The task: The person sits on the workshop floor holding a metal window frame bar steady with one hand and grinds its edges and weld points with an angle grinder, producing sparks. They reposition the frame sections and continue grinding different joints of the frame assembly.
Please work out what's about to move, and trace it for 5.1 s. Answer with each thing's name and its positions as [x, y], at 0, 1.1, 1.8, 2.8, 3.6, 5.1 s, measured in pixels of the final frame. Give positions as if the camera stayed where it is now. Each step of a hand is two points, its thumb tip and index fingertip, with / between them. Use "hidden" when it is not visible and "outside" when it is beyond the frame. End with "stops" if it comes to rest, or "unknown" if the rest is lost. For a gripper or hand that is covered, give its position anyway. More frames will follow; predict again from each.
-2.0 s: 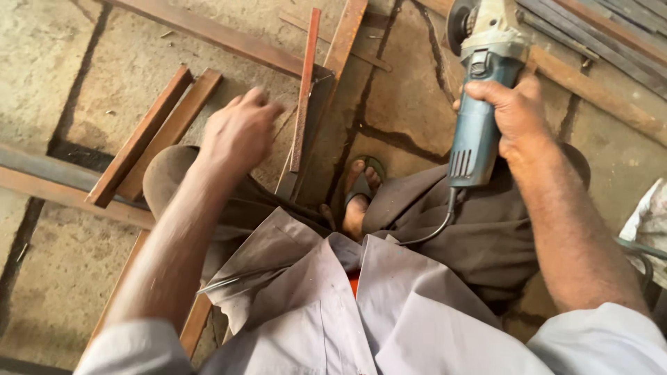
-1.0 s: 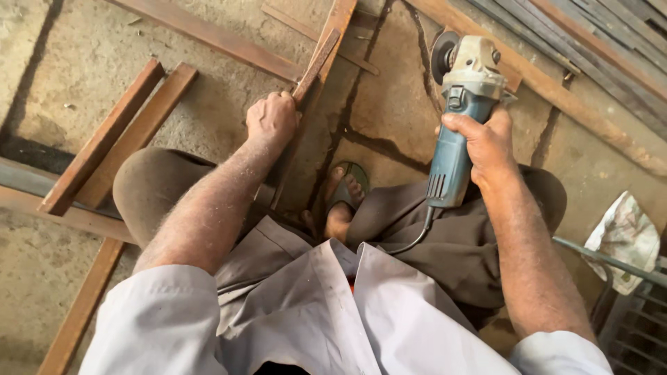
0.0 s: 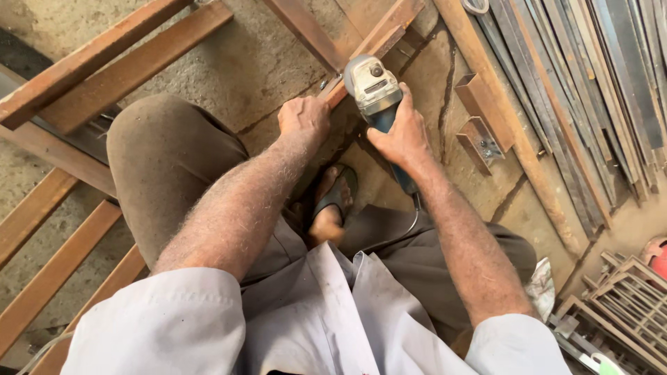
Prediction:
blue and silver angle grinder: [384, 120] [397, 105] [378, 125] [397, 97] [399, 84] [404, 95]
right hand: [374, 127]/[409, 80] [384, 114]/[425, 71] [368, 137]/[405, 89] [383, 110]/[426, 64] [389, 90]/[430, 43] [392, 103]/[433, 57]

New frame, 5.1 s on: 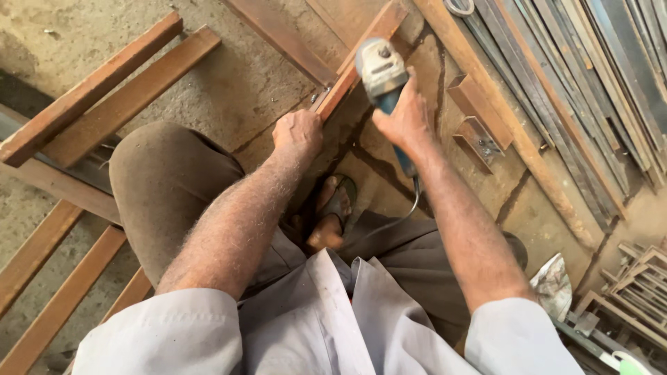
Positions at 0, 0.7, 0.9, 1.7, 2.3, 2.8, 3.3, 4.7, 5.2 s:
blue and silver angle grinder: [392, 102] [390, 99] [396, 87] [393, 95] [393, 102] [394, 100] [388, 118] [396, 132] [378, 108]
short rusty red metal bar: [330, 101] [328, 104] [328, 102] [328, 102] [329, 102] [327, 103] [324, 106] [299, 109] [309, 113]
left hand: [311, 134]/[312, 134] [309, 137]/[307, 139] [309, 137]/[307, 137] [307, 145]/[306, 141] [307, 139]/[307, 140] [304, 142]/[304, 139] [303, 141]/[303, 138] [310, 131]/[293, 118] [322, 134]/[307, 127]
right hand: [381, 110]/[417, 63] [378, 106]/[413, 58] [381, 92]/[420, 44] [380, 101]/[417, 57] [381, 108]/[419, 62] [380, 105]/[421, 62] [378, 128]/[413, 85] [380, 137]/[406, 110] [366, 114]/[394, 70]

